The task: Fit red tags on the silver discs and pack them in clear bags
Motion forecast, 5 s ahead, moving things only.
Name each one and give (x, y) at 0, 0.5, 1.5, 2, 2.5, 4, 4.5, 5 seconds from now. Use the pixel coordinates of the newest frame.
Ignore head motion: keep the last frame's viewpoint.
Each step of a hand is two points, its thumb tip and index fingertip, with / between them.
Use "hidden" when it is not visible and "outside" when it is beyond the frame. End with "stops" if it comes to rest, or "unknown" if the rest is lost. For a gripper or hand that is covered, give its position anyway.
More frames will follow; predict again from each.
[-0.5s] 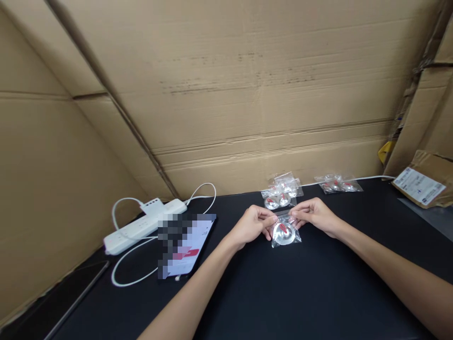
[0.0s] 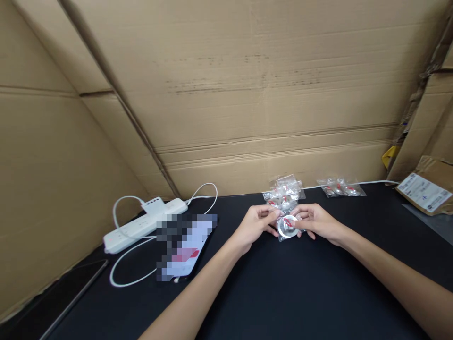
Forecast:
clear bag packed with silver discs and red tags: (287, 227) (334, 181) (352, 184) (346, 183) stops
small clear plastic bag: (272, 199) (272, 199) (272, 199) (272, 199) (272, 199) (277, 220) (279, 220) (282, 216)
left hand: (284, 211)/(284, 219) (285, 215)/(284, 216) (286, 216)/(285, 219) (285, 216)/(285, 219) (275, 213)/(276, 206) (286, 218)/(283, 208) stops
right hand: (289, 224)/(289, 221) (334, 184)/(336, 181) (352, 189)/(357, 185) (351, 190)/(350, 181) (311, 199)/(306, 185) (289, 220)/(288, 217) (292, 214)/(292, 219) (302, 200)/(303, 206)

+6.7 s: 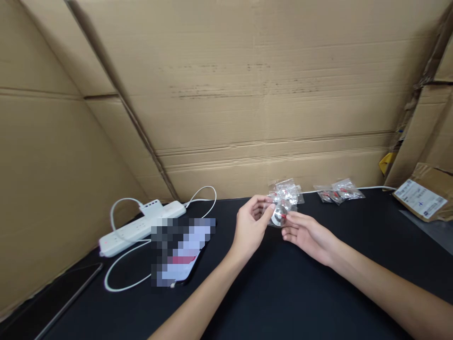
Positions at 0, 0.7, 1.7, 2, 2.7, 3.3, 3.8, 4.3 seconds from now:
small clear plastic bag: (278, 213) (278, 216) (259, 209) (260, 209) (245, 207) stops
silver disc: hidden hidden hidden hidden hidden (283, 222) (271, 217) (280, 226)
silver disc: hidden (288, 214) (291, 214) (291, 213) (289, 216) (291, 220) (300, 222) hidden
left hand: (276, 206)/(273, 203) (276, 205)/(275, 201) (250, 206)/(248, 207) (250, 208)/(247, 211) (237, 206)/(233, 211) (290, 233)/(289, 216) (281, 222)/(274, 211) (292, 237)/(290, 220)
right hand: (287, 218)/(285, 217) (288, 214)/(290, 216) (294, 210)/(296, 213) (293, 210)/(295, 213) (291, 213)/(292, 216) (287, 219)/(286, 219) (296, 222)/(296, 222) (287, 225)/(283, 225)

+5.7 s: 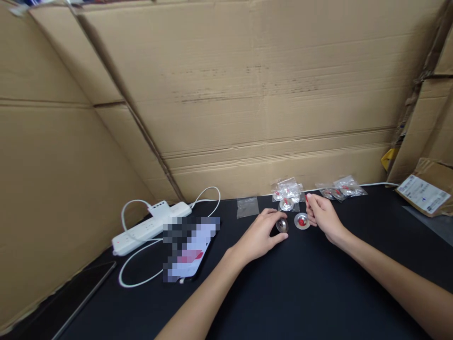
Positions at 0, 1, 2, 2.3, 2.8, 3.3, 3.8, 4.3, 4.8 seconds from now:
silver disc: (302, 221) (302, 221) (302, 221) (302, 221) (302, 221) (302, 221) (304, 226) (293, 220) (292, 218)
left hand: (288, 235)/(290, 217) (294, 237)/(290, 214) (301, 243)/(296, 210) (306, 248)/(298, 212) (301, 242)/(295, 212) (279, 222)/(284, 218) (280, 219)/(279, 221) (290, 217)/(296, 219) (290, 220)/(291, 213)

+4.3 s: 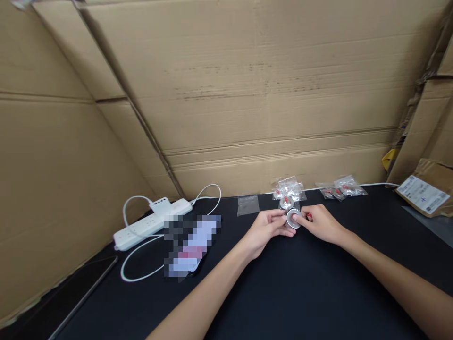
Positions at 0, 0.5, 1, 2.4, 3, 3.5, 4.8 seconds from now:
silver disc: (294, 218) (293, 216) (290, 212) (301, 225) stops
left hand: (291, 215)/(296, 217) (290, 218)/(291, 211) (284, 209)/(288, 207) (286, 233)/(284, 223) (258, 208)/(256, 208) (287, 227)/(283, 225) (295, 222)/(293, 213)
right hand: (294, 215)/(307, 225) (291, 216)/(306, 229) (295, 205)/(291, 215) (297, 223)/(297, 217) (315, 206)/(307, 204) (301, 205)/(299, 211) (294, 213)/(291, 214)

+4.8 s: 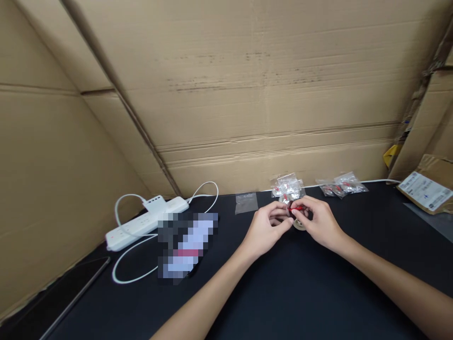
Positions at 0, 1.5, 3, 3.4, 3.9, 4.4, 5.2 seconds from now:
silver disc: (288, 213) (287, 215) (285, 214) (288, 217) (275, 221) (277, 223) hidden
red tag loop: (297, 209) (298, 213) (287, 214) (288, 216) (274, 221) (276, 224) hidden
red tag loop: hidden hidden hidden hidden (320, 219) (321, 219) (291, 211)
left hand: (295, 220)/(293, 210) (292, 216)/(291, 215) (282, 211)/(280, 212) (291, 214)/(287, 216) (274, 217)/(275, 221) (273, 217)/(277, 218) (290, 215)/(293, 226)
right hand: (295, 210)/(291, 212) (294, 214)/(289, 217) (290, 224)/(285, 203) (289, 225)/(281, 206) (318, 224)/(318, 222) (318, 216)/(315, 213) (293, 210)/(293, 211)

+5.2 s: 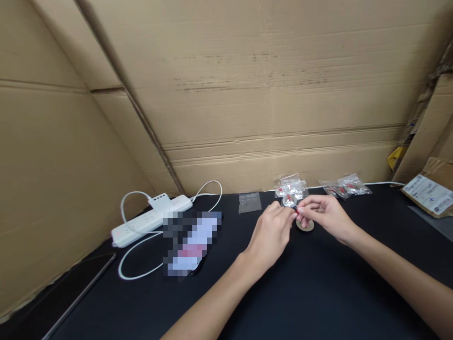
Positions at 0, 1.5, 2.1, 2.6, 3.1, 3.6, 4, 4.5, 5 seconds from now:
silver disc: (305, 224) (305, 224) (305, 224) (307, 223) (298, 221) (293, 215) (294, 215) (296, 214) (298, 216)
red tag loop: (296, 212) (299, 215) (300, 213) (307, 212) (302, 221) (300, 213) (299, 215) (303, 213) (299, 214)
left hand: (295, 215)/(297, 226) (293, 218)/(295, 226) (294, 218)/(298, 225) (303, 230)/(310, 218) (299, 226)/(304, 214) (290, 212)/(293, 207) (291, 215)/(294, 211) (296, 214)/(298, 210) (298, 216)/(303, 211)
right hand: (298, 210)/(298, 211) (295, 220)/(296, 222) (297, 216)/(298, 220) (301, 208)/(305, 211) (299, 216)/(301, 220) (296, 212)/(295, 217) (296, 215)/(295, 220) (297, 211)/(296, 216) (298, 208)/(298, 214)

